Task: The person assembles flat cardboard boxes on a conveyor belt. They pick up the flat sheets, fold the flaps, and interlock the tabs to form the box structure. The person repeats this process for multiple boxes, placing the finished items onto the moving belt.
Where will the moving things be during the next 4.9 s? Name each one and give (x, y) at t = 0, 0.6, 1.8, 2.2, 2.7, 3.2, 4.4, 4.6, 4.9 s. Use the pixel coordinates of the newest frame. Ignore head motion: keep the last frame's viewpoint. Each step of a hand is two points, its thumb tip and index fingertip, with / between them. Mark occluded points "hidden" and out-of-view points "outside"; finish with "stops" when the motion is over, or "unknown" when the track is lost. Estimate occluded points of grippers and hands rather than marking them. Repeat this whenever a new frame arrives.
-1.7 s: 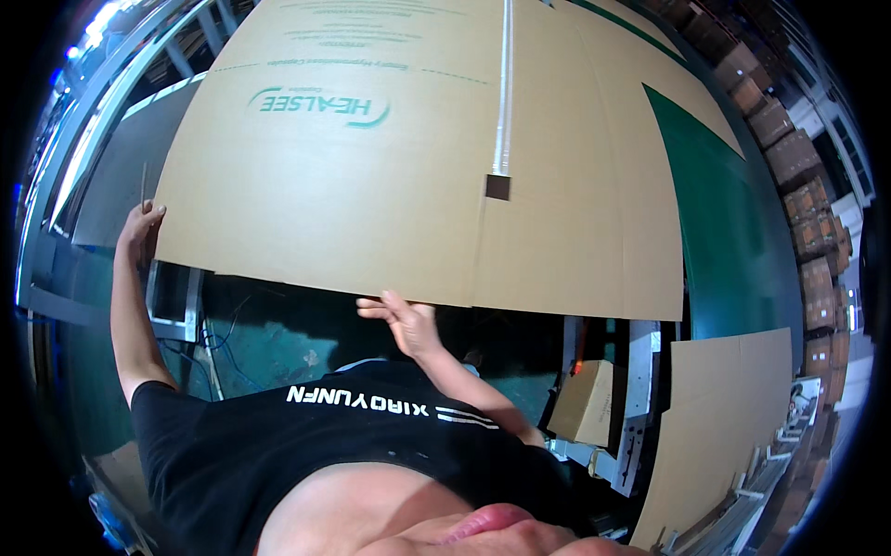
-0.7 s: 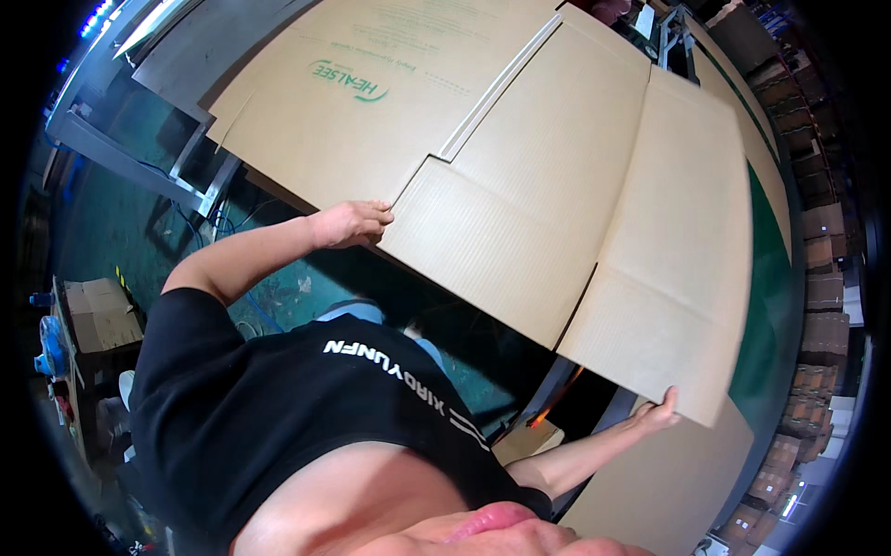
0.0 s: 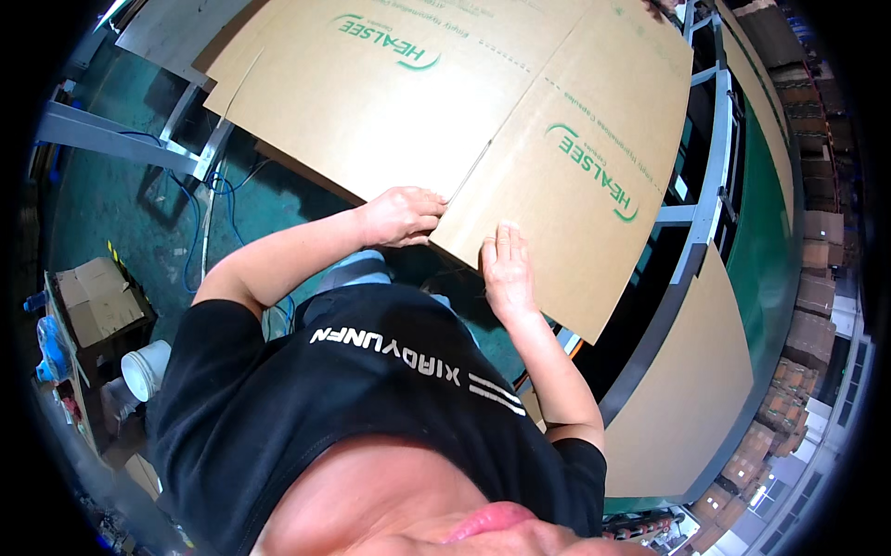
HEALSEE printed cardboard box blank: (480, 118) (486, 131) (474, 111) (477, 123) (501, 93) (519, 97) (497, 50) stops
HEALSEE printed cardboard box blank: hidden hidden (656, 453) (656, 453) (656, 453) (656, 453) (714, 401) (743, 429) (760, 439)
left hand: (427, 239)/(428, 223) (435, 238)/(427, 203) (433, 243)/(460, 204) (431, 245)/(457, 206) (417, 235)/(442, 200) (406, 209)/(432, 186) (403, 171)/(402, 160) (407, 180)/(401, 174) (450, 185)/(448, 159)
right hand: (492, 260)/(488, 232) (441, 240)/(446, 223) (589, 285)/(610, 285) (618, 320)/(617, 324) (609, 313)/(622, 316) (638, 335)/(646, 332) (616, 427)/(609, 434) (670, 422)/(668, 426) (715, 438)/(712, 441)

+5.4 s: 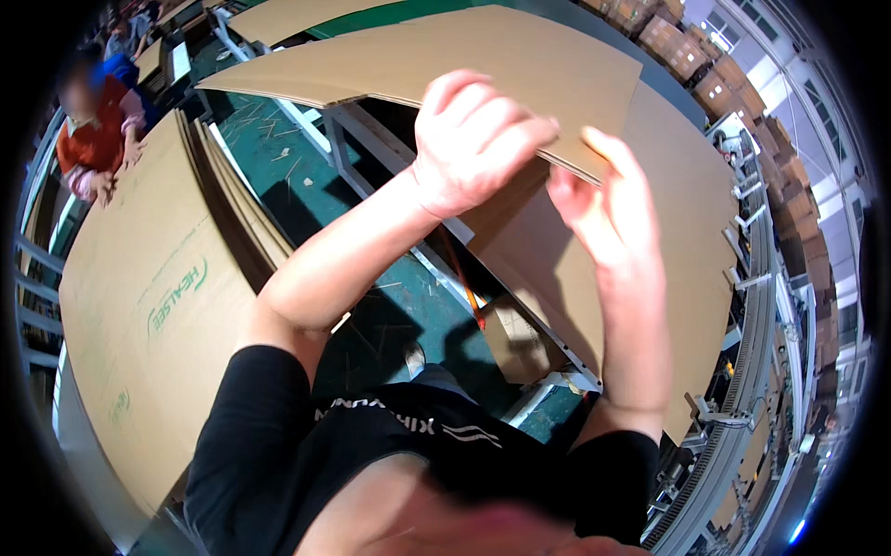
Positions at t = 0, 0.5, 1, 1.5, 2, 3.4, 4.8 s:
HEALSEE printed cardboard box blank: (459, 63) (462, 74) (436, 96) (311, 167) (162, 330) (116, 404) (134, 356)
right hand: (593, 132)/(570, 126) (660, 69)/(647, 83) (540, 171)/(533, 179) (500, 222)/(488, 209) (219, 464)/(213, 458) (177, 393)/(154, 388) (261, 303)/(266, 286)

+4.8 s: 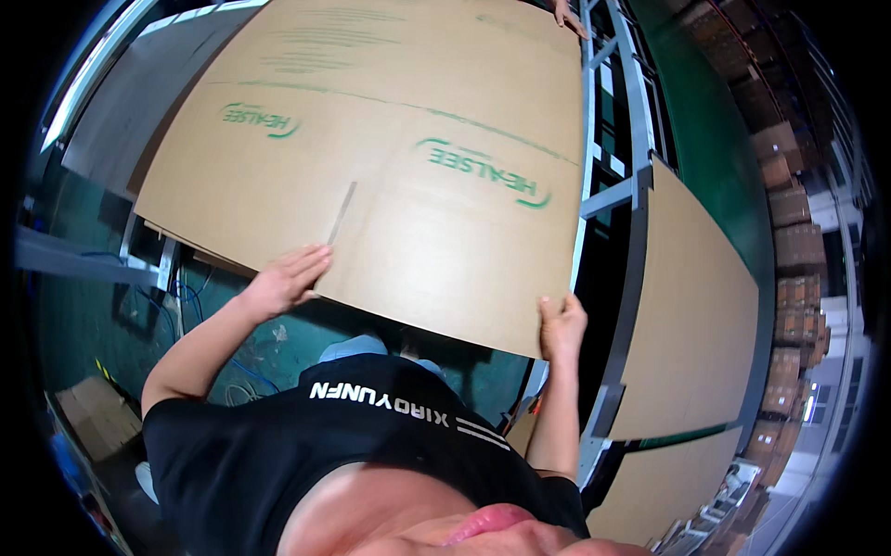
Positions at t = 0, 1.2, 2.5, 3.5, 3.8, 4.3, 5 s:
HEALSEE printed cardboard box blank: (383, 160) (463, 161) (463, 161) (463, 161) hidden hidden hidden
HEALSEE printed cardboard box blank: (665, 486) (654, 451) (726, 407) (734, 471) (556, 331) (400, 240) (455, 303)
left hand: (316, 295)/(326, 259) (516, 413)/(540, 410) (582, 374)/(573, 364) (350, 287)/(354, 229) (148, 219)/(165, 190) (334, 308)/(348, 291) (340, 293)/(345, 281)
right hand: (540, 297)/(549, 287) (567, 549)/(558, 555) (742, 469)/(750, 444) (662, 389)/(665, 373) (510, 371)/(512, 346) (395, 350)/(390, 344) (696, 331)/(714, 316)

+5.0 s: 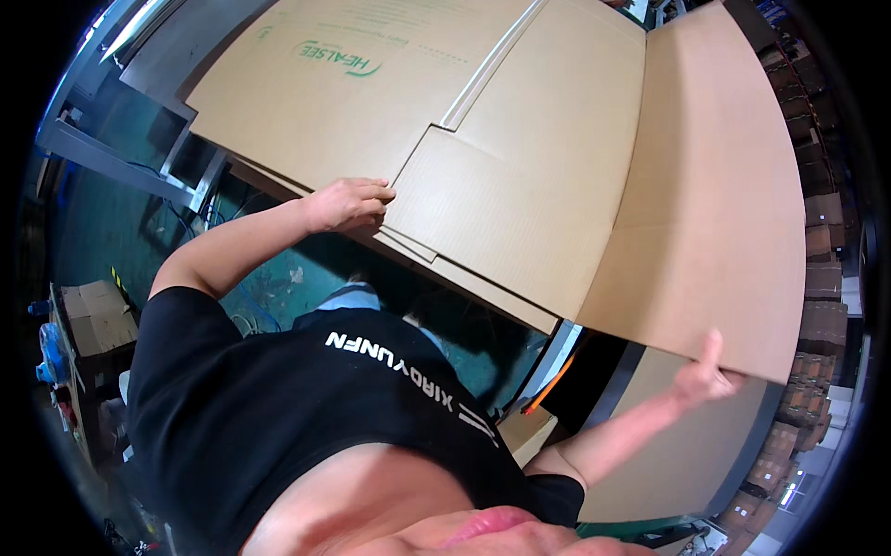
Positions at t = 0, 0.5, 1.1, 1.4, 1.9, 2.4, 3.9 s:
HEALSEE printed cardboard box blank: (487, 153) (420, 115) (399, 120) (403, 132) (410, 145) (407, 126) (482, 108)
left hand: (372, 223)/(380, 211) (381, 222)/(385, 209) (338, 224)/(370, 202) (318, 239)/(342, 251) (317, 229)/(337, 250) (335, 223)/(359, 223) (357, 238)/(381, 203)
right hand: (718, 332)/(739, 321) (445, 237)/(439, 213) (627, 207)/(611, 211) (629, 218)/(614, 233) (643, 222)/(641, 252) (634, 213)/(631, 239) (608, 258)/(619, 252)

